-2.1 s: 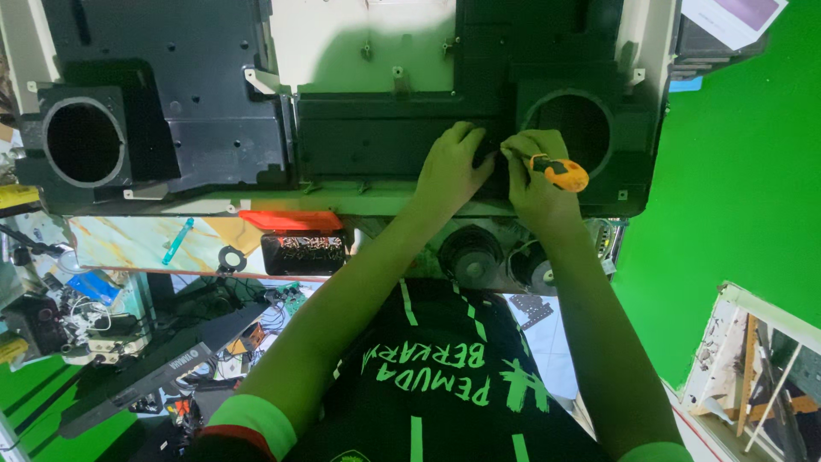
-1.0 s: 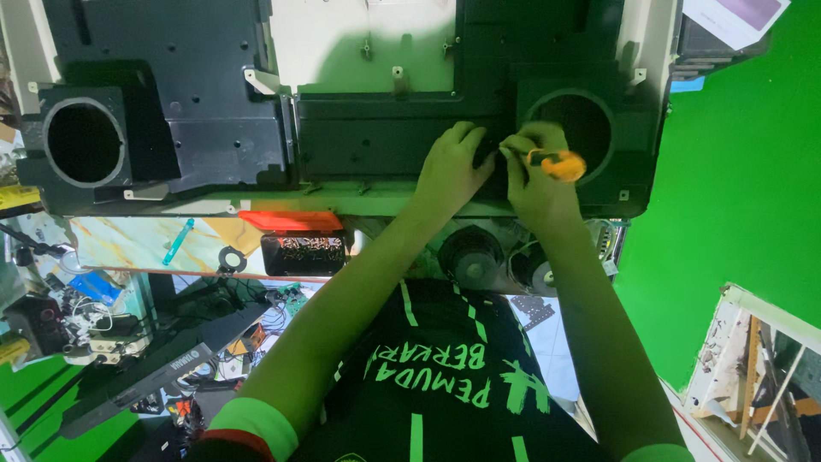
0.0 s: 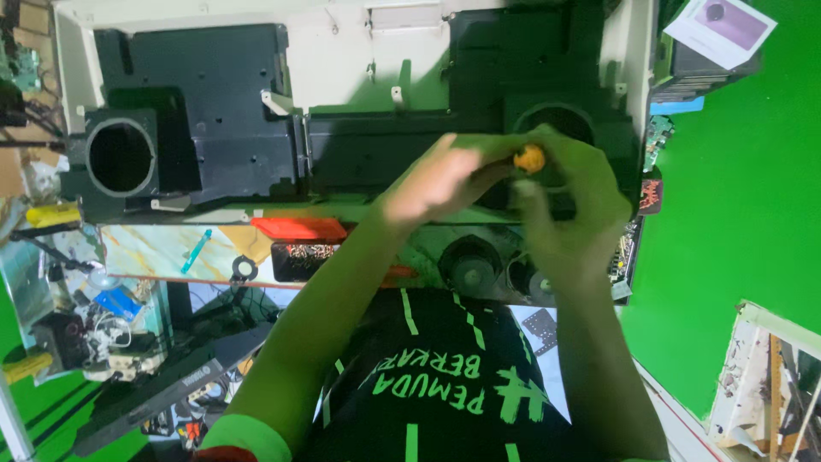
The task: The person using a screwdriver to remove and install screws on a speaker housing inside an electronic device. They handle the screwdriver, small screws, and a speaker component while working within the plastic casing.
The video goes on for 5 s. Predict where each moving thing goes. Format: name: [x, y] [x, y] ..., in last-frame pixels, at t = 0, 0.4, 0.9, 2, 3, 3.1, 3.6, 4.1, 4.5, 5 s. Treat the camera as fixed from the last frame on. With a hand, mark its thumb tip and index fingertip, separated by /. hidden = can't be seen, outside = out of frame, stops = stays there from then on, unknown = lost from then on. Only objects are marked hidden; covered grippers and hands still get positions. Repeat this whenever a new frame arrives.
orange and black screwdriver: [527, 159] [521, 170] [507, 183] [526, 165] [545, 157] [539, 153] [550, 152] [525, 151] [529, 153] [539, 149]
left hand: [506, 177]/[526, 149] [509, 184]/[515, 156] [505, 193]/[520, 163] [508, 185]/[523, 143] [509, 173]/[520, 149] [512, 172]/[527, 146] [520, 167]/[537, 142] [510, 162]/[518, 140] [515, 164]/[515, 146] [470, 181]/[472, 157]
right hand: [535, 174]/[551, 139] [519, 171]/[514, 137] [512, 183]/[495, 162] [524, 165]/[523, 126] [528, 160]/[549, 125] [537, 160]/[550, 115] [531, 166]/[570, 94] [561, 167]/[573, 111] [501, 165]/[508, 155] [500, 160]/[500, 154]

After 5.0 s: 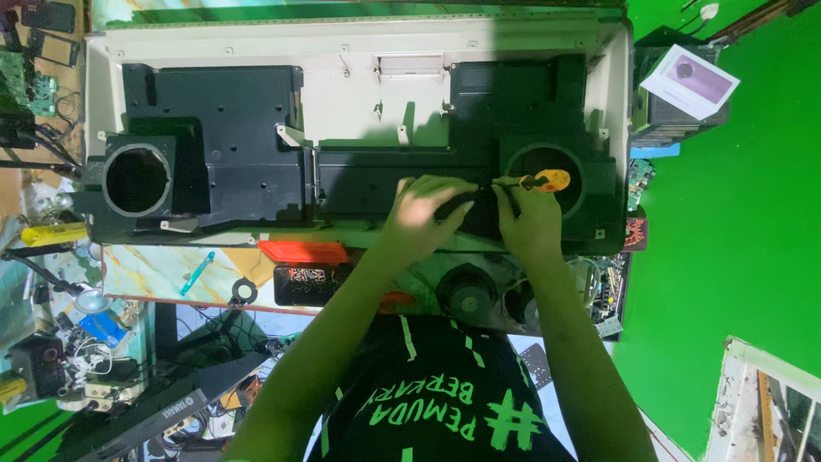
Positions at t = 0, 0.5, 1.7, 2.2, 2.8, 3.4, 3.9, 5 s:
orange and black screwdriver: [532, 182] [580, 185] [317, 272] [279, 257] [294, 259] [361, 404] outside outside
left hand: [469, 209]/[471, 187] [465, 234]/[459, 202] [291, 344]/[297, 338] [265, 319]/[270, 310] [271, 340]/[282, 321] [308, 360]/[318, 345] [439, 438]/[447, 434] [665, 408]/[696, 406]
right hand: [497, 191]/[496, 185] [501, 207]/[504, 199] [316, 342]/[318, 323] [299, 321]/[305, 323] [299, 326]/[305, 321] [315, 381]/[323, 368] [456, 461]/[464, 450] [685, 425]/[695, 412]

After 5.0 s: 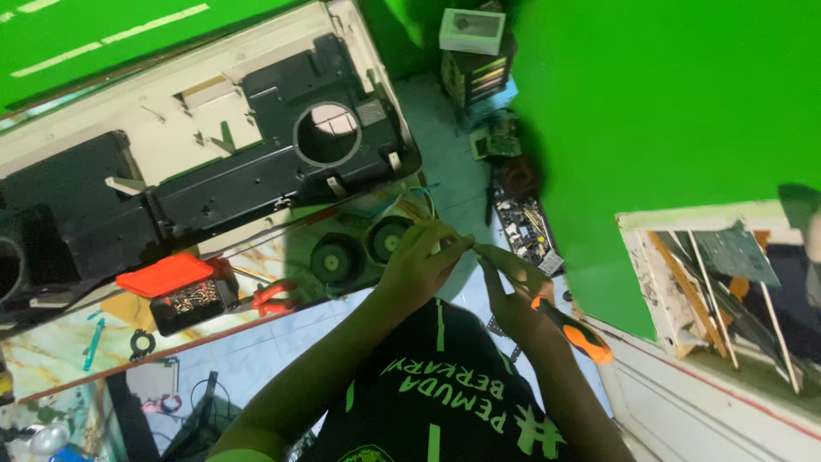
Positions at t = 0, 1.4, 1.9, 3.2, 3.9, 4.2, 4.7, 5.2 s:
orange and black screwdriver: [549, 312] [503, 118] [432, 78] [409, 79] [404, 96] [397, 88] [385, 84] [390, 81]
left hand: [458, 258]/[467, 241] [445, 160]/[423, 134] [418, 148]/[398, 144] [429, 143]/[412, 153] [422, 125]/[395, 132] [400, 78]/[379, 72] [399, 93]/[379, 89] [404, 95]/[388, 92]
right hand: [485, 266]/[484, 251] [446, 136]/[434, 132] [411, 115]/[405, 116] [404, 115]/[401, 117] [407, 120]/[401, 123] [411, 120]/[398, 129] [394, 78]/[366, 71] [390, 78]/[370, 87]

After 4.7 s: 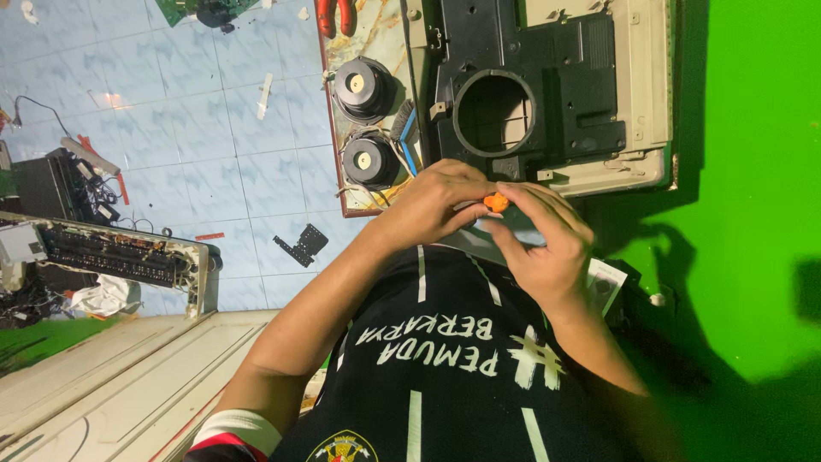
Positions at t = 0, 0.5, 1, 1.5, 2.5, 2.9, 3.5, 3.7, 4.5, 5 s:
orange and black screwdriver: [494, 203] [496, 209] [500, 209] [500, 221] [494, 202] [493, 208] [492, 200] [497, 205] [499, 204] [492, 210]
left hand: [487, 214]/[498, 193] [483, 219]/[493, 201] [491, 220]/[501, 199] [484, 228]/[491, 208] [487, 216]/[496, 198] [484, 216]/[492, 198] [490, 217]/[493, 195] [489, 219]/[499, 196] stops
right hand: [490, 216]/[506, 186] [492, 212]/[488, 186] [487, 208]/[486, 185] [483, 216]/[484, 193] [488, 202]/[492, 181] [487, 209]/[479, 191] [496, 209]/[492, 180] [499, 206]/[492, 184] [493, 219]/[497, 178] [485, 228]/[500, 183]

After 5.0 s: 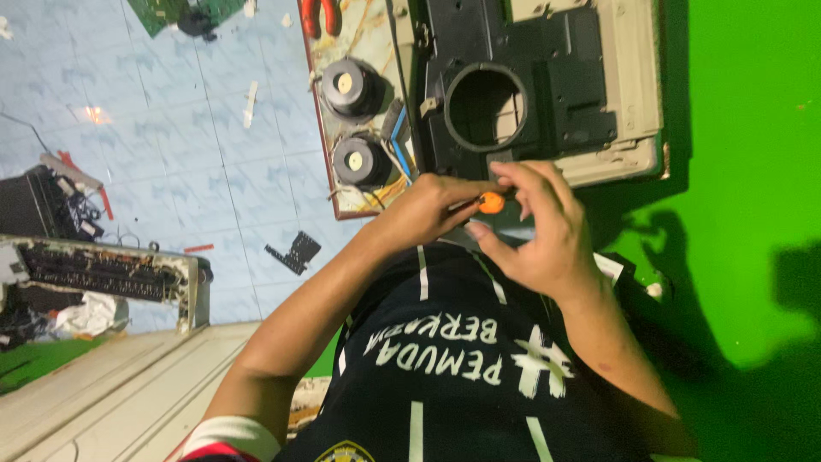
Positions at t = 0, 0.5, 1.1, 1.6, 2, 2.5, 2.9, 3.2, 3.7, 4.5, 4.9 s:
orange and black screwdriver: [489, 203] [497, 202] [488, 201] [497, 197] [497, 192] [493, 189] [500, 192] [499, 197] [515, 195] [519, 195] [505, 199]
left hand: [479, 213]/[498, 188] [479, 213]/[491, 195] [473, 212]/[481, 197] [475, 206]/[478, 191] [476, 204]/[482, 188] [476, 202]/[480, 187] [475, 208]/[486, 187] [475, 213]/[488, 191] [451, 199]/[453, 186] [438, 226]/[448, 206] [435, 225]/[452, 200]
right hand: [484, 220]/[497, 173] [495, 210]/[507, 175] [481, 220]/[501, 184] [488, 205]/[504, 178] [497, 201]/[500, 164] [519, 191]/[516, 154] [483, 204]/[480, 182] [478, 213]/[480, 190] [481, 204]/[485, 195] [480, 200]/[483, 193] [475, 203]/[477, 195]

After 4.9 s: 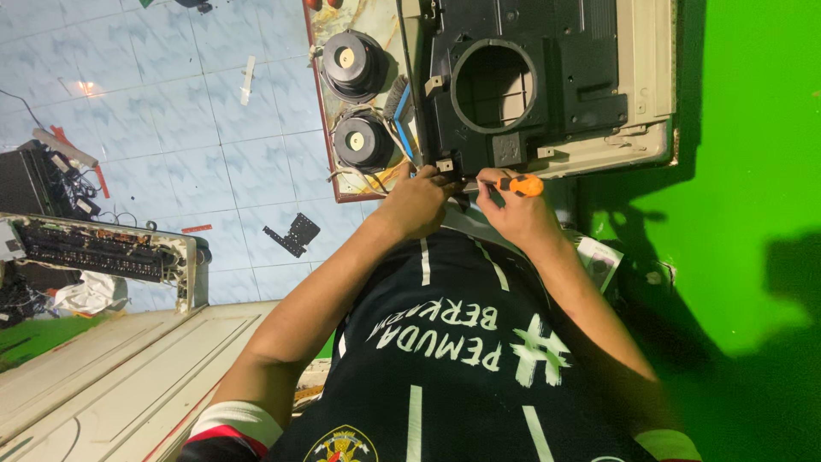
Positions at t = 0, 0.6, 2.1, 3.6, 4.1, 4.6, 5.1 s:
left hand: [438, 210]/[456, 184] [477, 204]/[490, 182] [454, 187]/[458, 175] [450, 186]/[454, 176] [451, 186]/[454, 175] [450, 197]/[454, 175] [440, 194]/[438, 176]

